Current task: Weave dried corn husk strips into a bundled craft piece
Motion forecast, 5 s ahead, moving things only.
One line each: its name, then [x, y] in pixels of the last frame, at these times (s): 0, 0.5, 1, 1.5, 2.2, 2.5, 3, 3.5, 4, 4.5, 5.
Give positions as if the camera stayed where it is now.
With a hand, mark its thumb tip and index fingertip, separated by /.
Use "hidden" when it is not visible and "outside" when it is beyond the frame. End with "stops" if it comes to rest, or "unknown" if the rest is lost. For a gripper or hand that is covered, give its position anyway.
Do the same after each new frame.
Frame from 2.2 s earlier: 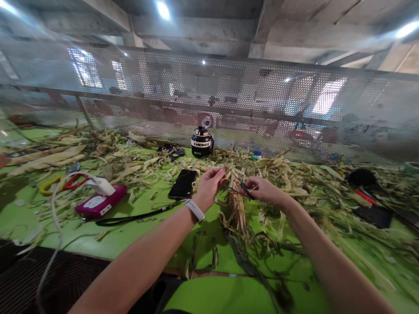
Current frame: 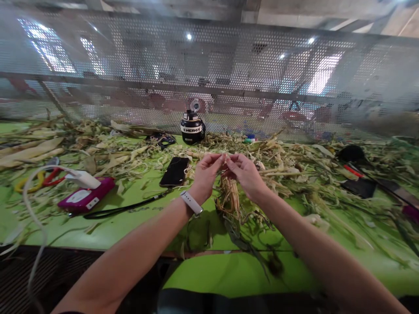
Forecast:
thin corn husk strip: [226, 158] [227, 174] [239, 163] [240, 153] [229, 158] [233, 156] [236, 158] [232, 153] [230, 155] [230, 158] [234, 160]
left hand: [228, 158]/[225, 158] [212, 194]/[217, 185] [233, 177]/[229, 177] [228, 160]/[225, 153] [228, 167]/[228, 157] [228, 164]/[229, 157] [232, 162]/[230, 157] [227, 158]/[224, 155] [228, 156]/[230, 153] [229, 158]/[234, 161] [235, 164]/[239, 166]
right hand: [226, 159]/[227, 161] [244, 146]/[247, 150] [249, 144]/[249, 148] unknown

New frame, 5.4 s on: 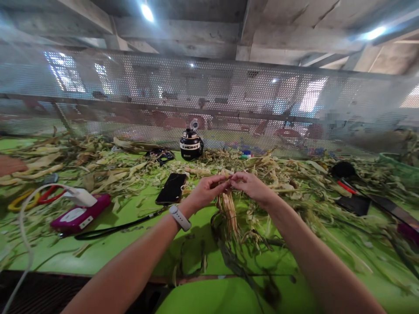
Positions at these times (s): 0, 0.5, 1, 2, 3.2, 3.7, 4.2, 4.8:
thin corn husk strip: [230, 178] [228, 175] [225, 175] [222, 183] [220, 195] [216, 206] [217, 198] [224, 177]
left hand: [231, 186]/[235, 180] [227, 182]/[228, 180] [223, 180]/[223, 178] [223, 188]/[226, 187] [221, 201]/[218, 207] [217, 208]/[215, 214] [216, 193]/[215, 195] [231, 180]/[238, 186]
right hand: [227, 183]/[230, 186] [230, 176]/[233, 179] [230, 185]/[225, 178] [223, 182]/[227, 184] [223, 193]/[217, 198] [220, 204]/[221, 209] [224, 197]/[221, 202] [231, 178]/[228, 181]

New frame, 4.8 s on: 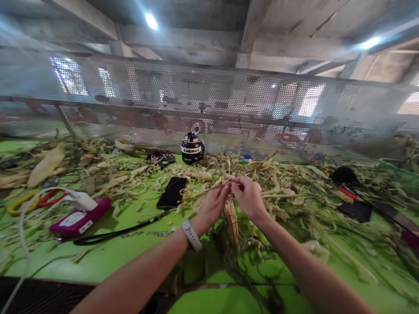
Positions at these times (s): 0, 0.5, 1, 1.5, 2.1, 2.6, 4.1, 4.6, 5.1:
thin corn husk strip: [226, 181] [224, 182] [219, 179] [216, 179] [227, 181] [231, 183] [229, 186] [229, 190] [232, 192]
left hand: [233, 185]/[240, 191] [229, 185]/[230, 188] [224, 180]/[226, 181] [217, 175]/[221, 180] [231, 184]/[233, 193] [231, 187]/[233, 194] [229, 195]/[228, 201] [227, 198]/[229, 202] [227, 198]/[228, 206]
right hand: [233, 183]/[229, 186] [226, 190]/[225, 193] [222, 195]/[218, 187] [219, 199]/[214, 187] [230, 186]/[230, 187] [235, 184]/[236, 184] [232, 194]/[226, 185] [235, 192]/[225, 190] [236, 198]/[230, 198]

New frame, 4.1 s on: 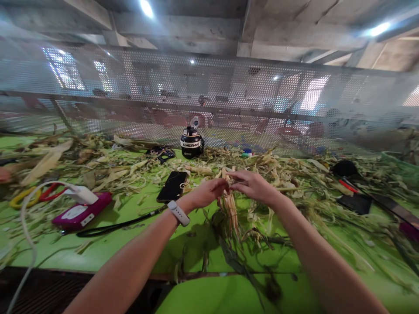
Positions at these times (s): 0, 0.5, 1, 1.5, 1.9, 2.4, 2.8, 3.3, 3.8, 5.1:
thin corn husk strip: [228, 180] [229, 183] [231, 186] [229, 185] [228, 181] [233, 182] [233, 183] [232, 183] [238, 168] [207, 157]
left hand: [228, 188]/[228, 194] [227, 191]/[229, 195] [226, 191]/[227, 199] [225, 191]/[226, 198] [229, 184]/[227, 190] [232, 190]/[232, 197] [229, 190]/[229, 194] [229, 191]/[230, 196] [224, 175]/[224, 179] [209, 166]/[210, 169]
right hand: [231, 187]/[226, 179] [235, 186]/[225, 183] [235, 191]/[230, 191] [233, 189]/[225, 187] [234, 189]/[226, 175] [233, 188]/[231, 185] [234, 185]/[235, 189] [233, 182]/[236, 184] [262, 152]/[259, 157] [284, 193]/[283, 195]

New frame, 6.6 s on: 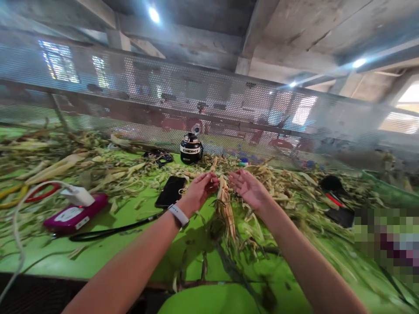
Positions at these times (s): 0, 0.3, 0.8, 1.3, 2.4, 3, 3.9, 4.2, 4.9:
thin corn husk strip: [215, 167] [222, 183] [223, 186] [223, 183] [226, 182] [225, 183] [221, 185] [226, 182] [220, 177]
left hand: [214, 174]/[214, 177] [222, 183]/[223, 183] [224, 187]/[226, 186] [221, 187]/[225, 185] [222, 185]/[224, 185] [226, 186]/[224, 188] [223, 183]/[220, 186] [222, 184]/[219, 187] [210, 172]/[209, 176]
right hand: [239, 170]/[238, 176] [226, 184]/[227, 184] [226, 187]/[226, 185] [228, 185]/[228, 183] [232, 182]/[232, 182] [228, 186]/[229, 184] [223, 187]/[222, 193] [231, 181]/[233, 189] [230, 188]/[236, 195]

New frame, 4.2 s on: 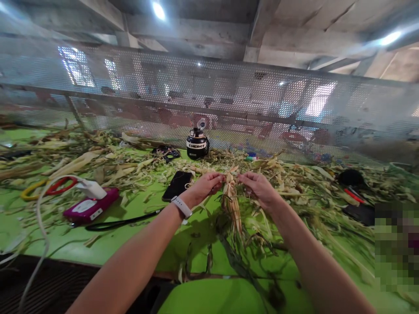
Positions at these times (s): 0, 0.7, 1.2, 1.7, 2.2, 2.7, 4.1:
thin corn husk strip: [231, 176] [226, 171] [232, 178] [232, 181] [245, 189] [239, 186] [218, 171]
left hand: [227, 178]/[224, 181] [215, 166]/[214, 170] [231, 182]/[229, 186] [224, 179]/[222, 187] [235, 205]/[233, 213] [239, 195]/[239, 204] [210, 176]/[209, 182]
right hand: [237, 174]/[239, 183] [236, 182]/[243, 189] [232, 181]/[237, 187] [241, 183]/[245, 187] [262, 170]/[266, 173] [239, 180]/[245, 185] [230, 182]/[236, 193]

